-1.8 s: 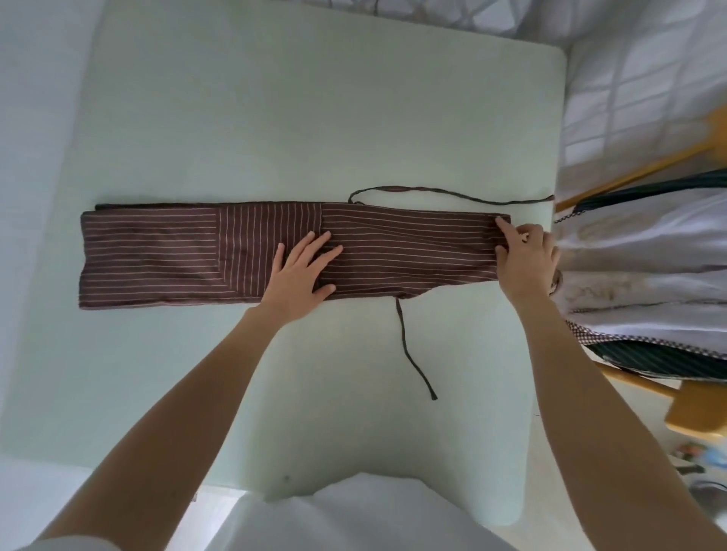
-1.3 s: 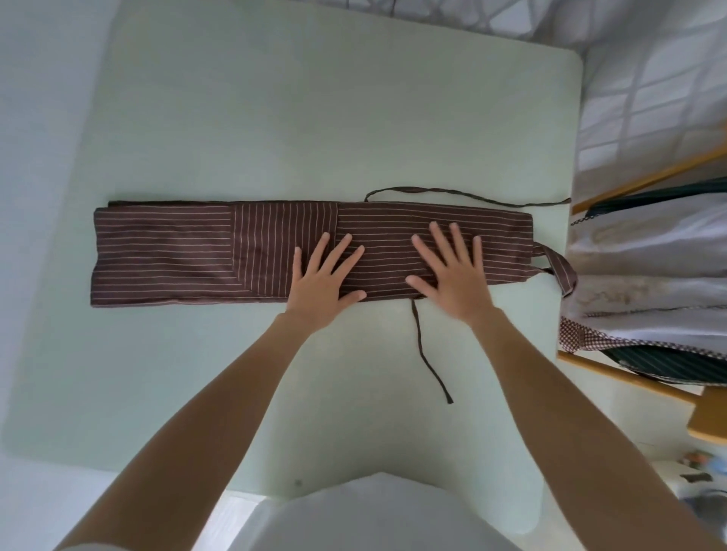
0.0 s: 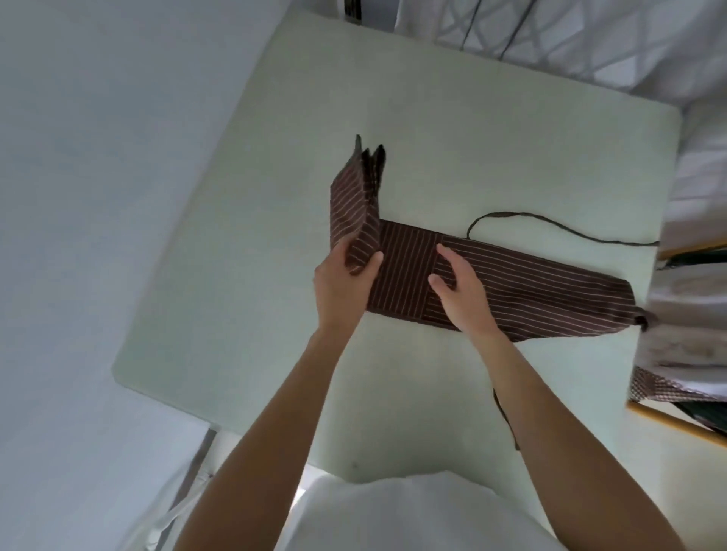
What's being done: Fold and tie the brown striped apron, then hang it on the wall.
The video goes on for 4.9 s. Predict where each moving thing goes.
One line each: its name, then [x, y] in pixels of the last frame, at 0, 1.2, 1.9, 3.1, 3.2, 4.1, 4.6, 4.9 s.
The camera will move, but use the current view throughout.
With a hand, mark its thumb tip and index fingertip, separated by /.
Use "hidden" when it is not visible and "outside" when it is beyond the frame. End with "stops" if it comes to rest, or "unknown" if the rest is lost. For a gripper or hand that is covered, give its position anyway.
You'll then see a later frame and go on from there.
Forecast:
brown striped apron: [415, 270] [518, 281] [564, 299] [440, 293] [462, 296] [481, 303] [506, 298] [518, 308]
left hand: [378, 251]/[368, 241] [423, 317]/[418, 281] [447, 320]/[462, 293] [373, 279]/[365, 259] [428, 283]/[420, 259] [418, 336]/[432, 308] [449, 293]/[482, 270] [395, 289]/[433, 277]
right hand: [429, 275]/[437, 244] [595, 283]/[625, 254] [679, 323]/[697, 306] [443, 336]/[433, 318] [474, 326]/[465, 308] [527, 320]/[533, 307] [478, 346]/[479, 317] [542, 350]/[525, 353]

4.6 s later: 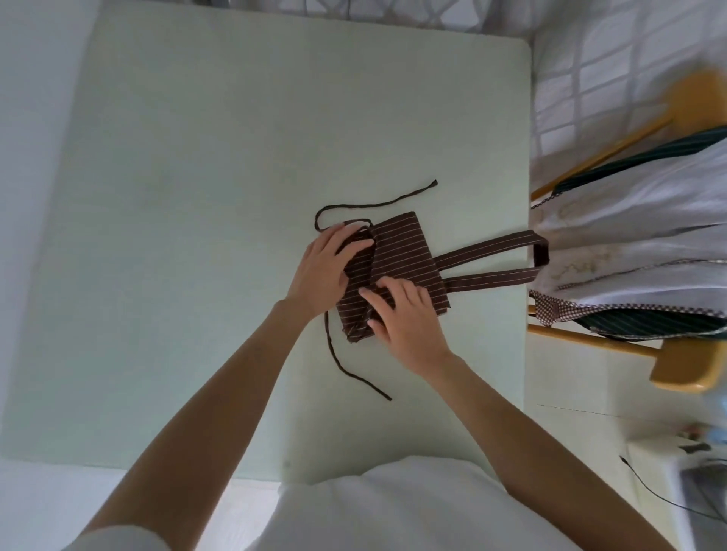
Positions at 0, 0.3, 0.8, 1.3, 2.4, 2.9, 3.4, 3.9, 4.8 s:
brown striped apron: [392, 264] [406, 271] [431, 272] [440, 246] [426, 279] [419, 295] [426, 286] [425, 309] [483, 239]
left hand: [339, 272]/[364, 241] [285, 281]/[322, 259] [385, 333]/[402, 269] [399, 232]/[389, 234] [396, 281]/[395, 259] [411, 310]/[400, 286] [404, 310]/[409, 267] [405, 326]/[406, 300] [413, 275]/[423, 277]
right hand: [375, 317]/[371, 289] [435, 305]/[422, 311] [456, 341]/[456, 288] [492, 230]/[487, 239] [443, 296]/[453, 280] [436, 320]/[438, 308] [427, 314]/[434, 263] [434, 328]/[447, 297] [473, 265]/[482, 254]

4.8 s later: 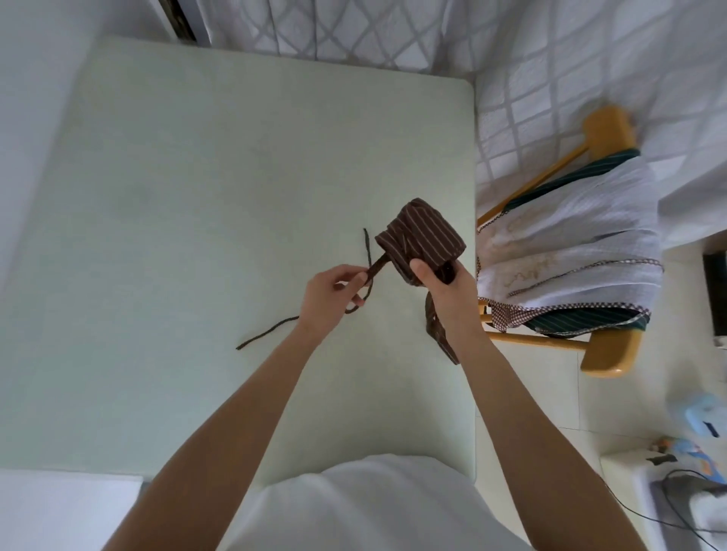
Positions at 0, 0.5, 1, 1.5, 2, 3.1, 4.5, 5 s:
brown striped apron: [421, 239] [387, 330] [382, 297] [407, 281] [368, 347] [366, 255] [354, 269] [346, 274]
left hand: [362, 272]/[371, 273] [366, 334]/[375, 329] [355, 328]/[372, 323] [359, 328]/[377, 336] [341, 301]/[338, 309] [347, 284]/[342, 276] [318, 287]/[323, 288] [328, 305]/[331, 300]
right hand: [412, 261]/[424, 253] [418, 332]/[404, 306] [384, 333]/[385, 300] [405, 316]/[417, 280] [385, 354]/[375, 328] [369, 263]/[392, 262] [327, 288]/[327, 282] [343, 298]/[327, 304]

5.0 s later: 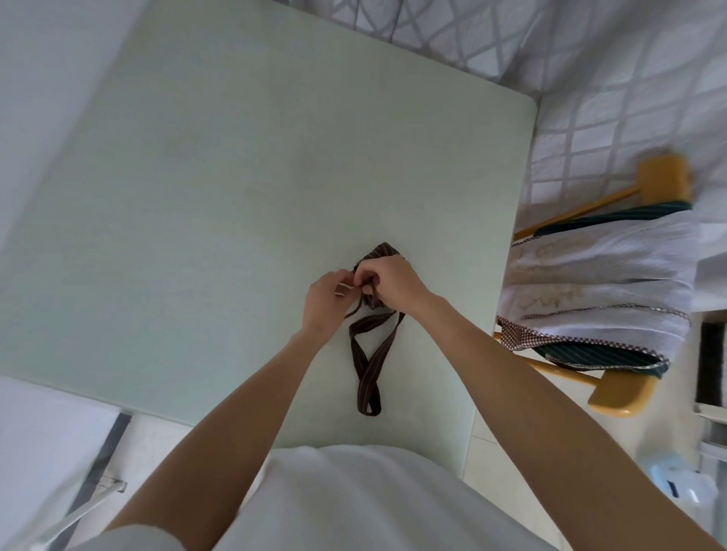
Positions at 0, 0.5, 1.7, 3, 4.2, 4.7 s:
brown striped apron: [381, 261] [383, 265] [357, 282] [334, 288] hidden hidden
left hand: [356, 288]/[360, 284] [352, 283]/[359, 279] [308, 283]/[314, 283] [286, 398]/[277, 383] unknown
right hand: [373, 284]/[357, 286] [377, 284]/[369, 276] [372, 282]/[386, 277] [356, 350]/[331, 335] unknown

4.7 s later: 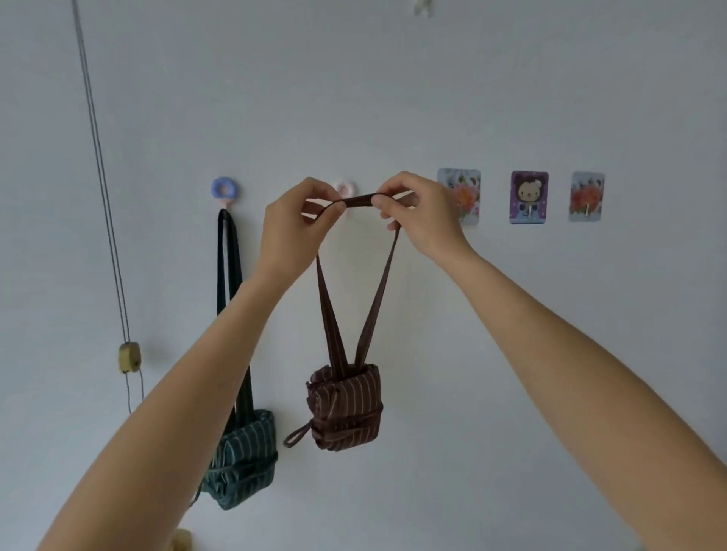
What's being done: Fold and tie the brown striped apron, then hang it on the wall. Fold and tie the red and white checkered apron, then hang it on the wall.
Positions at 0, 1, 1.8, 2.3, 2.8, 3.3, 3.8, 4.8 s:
brown striped apron: [345, 407] [349, 413] [349, 423] [342, 421] hidden hidden hidden hidden
left hand: [341, 205]/[339, 202] [332, 287]/[329, 270] [337, 403]/[327, 397] [466, 496]/[472, 487] outside unknown
right hand: [378, 199]/[380, 201] [370, 299]/[364, 296] [363, 428]/[366, 386] [488, 503]/[480, 499] outside unknown

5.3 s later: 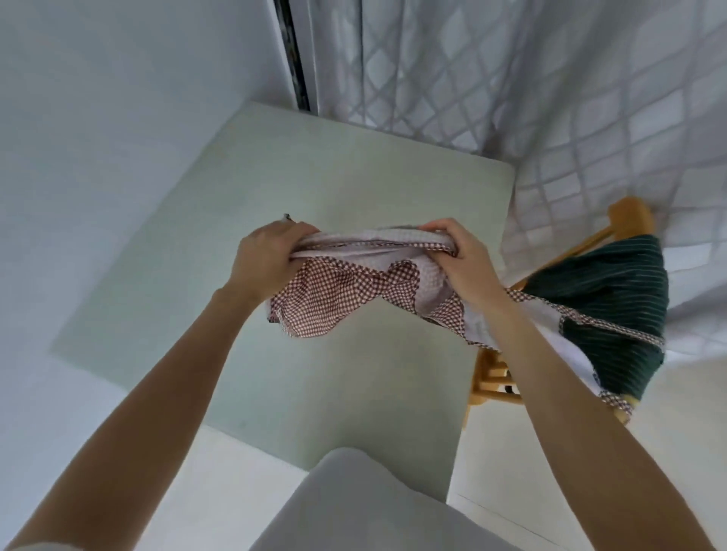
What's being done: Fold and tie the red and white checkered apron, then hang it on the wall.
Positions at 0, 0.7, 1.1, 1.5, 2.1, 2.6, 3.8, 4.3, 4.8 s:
red and white checkered apron: [381, 276] [310, 345] [322, 369] [316, 375] [319, 359] [325, 350] [318, 275] [328, 308] [310, 304]
left hand: [310, 245]/[316, 233] [244, 371]/[253, 329] [243, 316]/[268, 292] [236, 323]/[239, 312] [247, 326]/[255, 293] [218, 326]/[221, 316] [203, 133]/[206, 121] [275, 210]/[261, 191] [235, 193]/[232, 181]
right hand: [426, 251]/[419, 232] [291, 344]/[294, 325] [334, 314]/[331, 297] [320, 310]/[326, 309] [319, 312]/[315, 310] [386, 296]/[384, 297] [360, 122]/[362, 120] [322, 209]/[333, 189] [323, 206]/[339, 190]

